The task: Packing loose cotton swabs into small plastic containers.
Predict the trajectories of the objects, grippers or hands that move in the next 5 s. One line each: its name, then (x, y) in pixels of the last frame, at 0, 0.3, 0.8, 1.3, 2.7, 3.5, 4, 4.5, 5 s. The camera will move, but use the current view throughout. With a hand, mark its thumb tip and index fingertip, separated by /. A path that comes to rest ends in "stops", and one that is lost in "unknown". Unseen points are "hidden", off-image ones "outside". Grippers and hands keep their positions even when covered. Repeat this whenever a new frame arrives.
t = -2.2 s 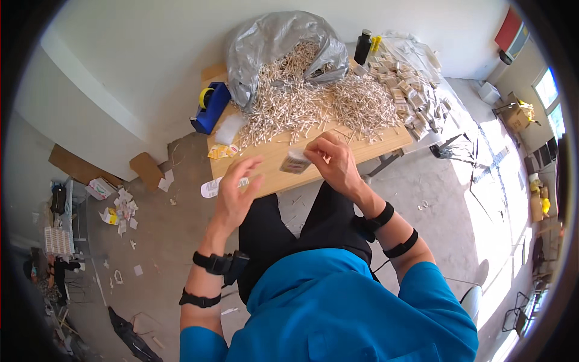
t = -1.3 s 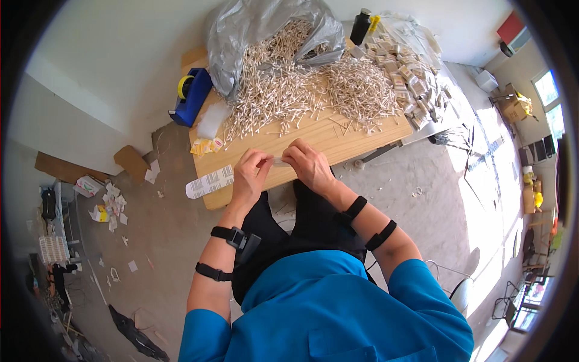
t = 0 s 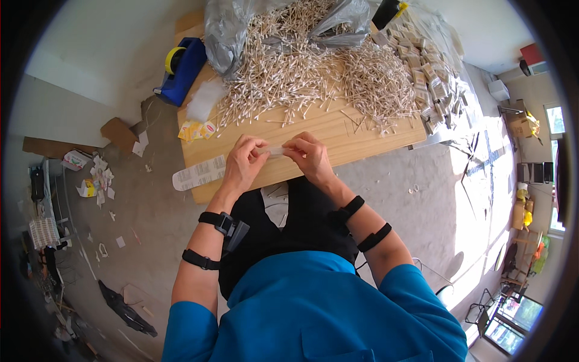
clear plastic packet of cotton swabs: (273, 151) (274, 153) (280, 156) (280, 158) hidden (233, 193) (260, 270) (266, 281) (269, 293)
left hand: (267, 153)/(265, 146) (267, 151)/(267, 147) (272, 157)/(272, 153) (276, 158)/(276, 155) (281, 187)/(272, 186) (240, 235)/(198, 196) (253, 303)/(216, 288) (270, 315)/(237, 303) (268, 323)/(247, 310)
right hand: (286, 152)/(286, 143) (280, 150)/(281, 148) (285, 155)/(287, 154) (286, 157)/(286, 153) (287, 183)/(283, 180) (273, 185)/(264, 181) (235, 247)/(233, 234) (236, 248)/(236, 232) (239, 263)/(238, 243)

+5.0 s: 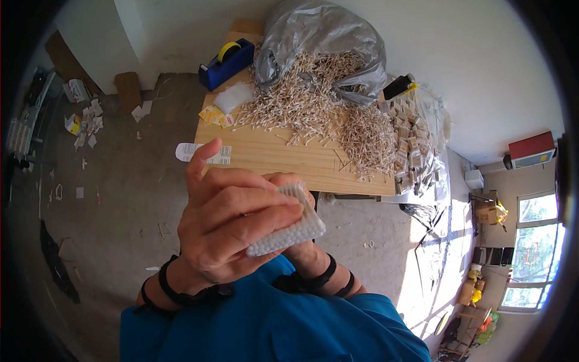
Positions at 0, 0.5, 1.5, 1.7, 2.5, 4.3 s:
clear plastic packet of cotton swabs: (289, 224) (283, 215) (277, 215) (262, 169) stops
left hand: (294, 239)/(291, 213) (297, 226)/(289, 198) (302, 221)/(300, 187) (249, 180)/(237, 134) (262, 166)/(262, 161) (260, 164)/(261, 162)
right hand: (258, 207)/(264, 190) (253, 199)/(255, 188) (264, 195)/(261, 181) (283, 176)/(282, 172) (269, 170)/(270, 165) (273, 168)/(268, 165)

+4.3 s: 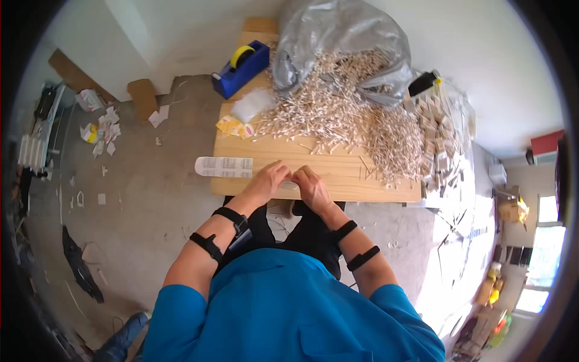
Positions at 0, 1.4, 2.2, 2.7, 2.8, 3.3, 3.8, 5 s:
clear plastic packet of cotton swabs: (289, 182) (306, 172) (341, 226) (334, 226) (334, 219) (331, 217) (343, 220) (288, 170)
left hand: (286, 177)/(287, 175) (324, 187)/(308, 144) (363, 239)/(366, 214) (359, 232)/(360, 209) (360, 229)/(360, 207) (361, 227)/(358, 200) (360, 241)/(364, 201) (280, 168)/(281, 164)
right hand: (300, 180)/(295, 178) (313, 180)/(298, 163) (325, 189)/(295, 174) (328, 194)/(297, 179) (326, 193)/(296, 178) (322, 194)/(296, 180) (328, 191)/(301, 173) (297, 176)/(302, 165)

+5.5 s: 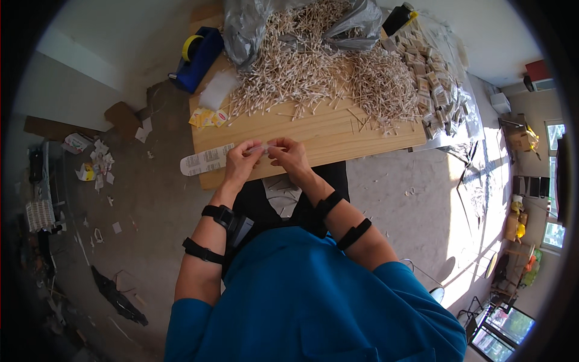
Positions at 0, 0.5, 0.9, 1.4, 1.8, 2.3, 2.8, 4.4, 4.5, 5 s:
clear plastic packet of cotton swabs: (265, 150) (265, 153) (267, 158) (270, 157) (277, 160) (290, 167) (299, 180) (305, 189) (304, 188) (302, 186)
left hand: (262, 149)/(260, 145) (263, 153)/(262, 148) (262, 155)/(262, 151) (263, 157)/(263, 152) (263, 160)/(263, 154) (272, 168)/(275, 161) (281, 182)/(285, 170) (286, 191)/(288, 183) (286, 191)/(288, 183) (294, 179)/(293, 177)
right hand: (269, 148)/(268, 145) (273, 153)/(270, 149) (279, 153)/(275, 151) (280, 157)/(281, 152) (290, 155)/(289, 151) (311, 164)/(309, 160) (321, 174)/(319, 170) (330, 189)/(330, 183) (329, 189)/(329, 182) (316, 185)/(319, 179)

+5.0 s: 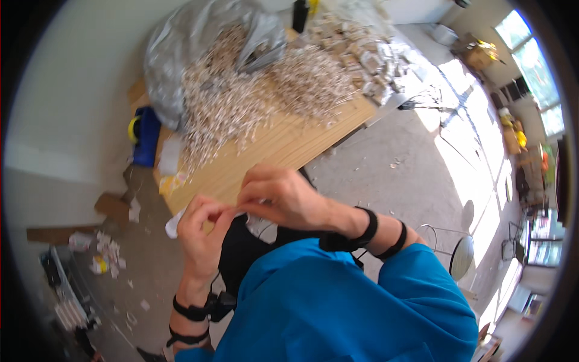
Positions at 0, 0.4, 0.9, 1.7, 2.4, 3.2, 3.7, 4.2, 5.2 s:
clear plastic packet of cotton swabs: (239, 214) (273, 234) (278, 228) (335, 48) hidden hidden hidden hidden hidden
black water bottle with silver cap: (299, 15) (299, 15) (299, 15) (299, 15) (299, 18) (285, 185) (194, 271) (187, 297) (198, 323)
left hand: (232, 211)/(230, 210) (249, 228)/(244, 224) (258, 219)/(253, 209) (259, 190)/(258, 180) (264, 192)/(262, 182) (317, 202)/(263, 168) (232, 282)/(195, 271) (216, 309)/(171, 305) (218, 310)/(180, 312)
right hand: (249, 209)/(249, 202) (257, 226)/(260, 219) (285, 216)/(286, 211) (341, 47)/(342, 46) (299, 6)/(309, 0) (277, 190)/(287, 154) outside unknown

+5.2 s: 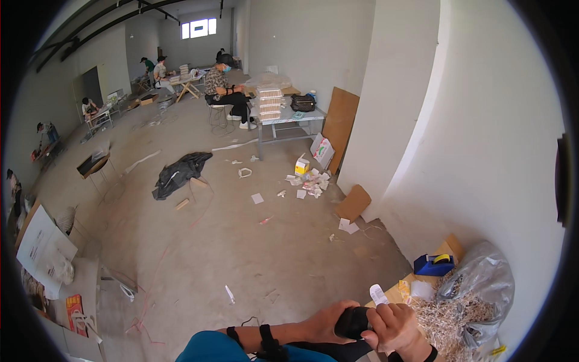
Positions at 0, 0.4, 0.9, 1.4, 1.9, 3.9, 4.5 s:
black water bottle with silver cap: (356, 323) (337, 330) (327, 286) (329, 291) (328, 288) (379, 253) (396, 276)
left hand: (354, 339)/(357, 305) (334, 349)/(357, 315) (327, 305)/(329, 269) (326, 310)/(329, 274) (322, 310)/(328, 272) (403, 249)/(403, 227) (423, 272)/(428, 255)
right hand: (357, 332)/(372, 317) (343, 349)/(342, 321) (338, 303)/(331, 265) (351, 304)/(336, 281) (342, 307)/(339, 268) (342, 330)/(346, 321) (342, 333)/(346, 324)

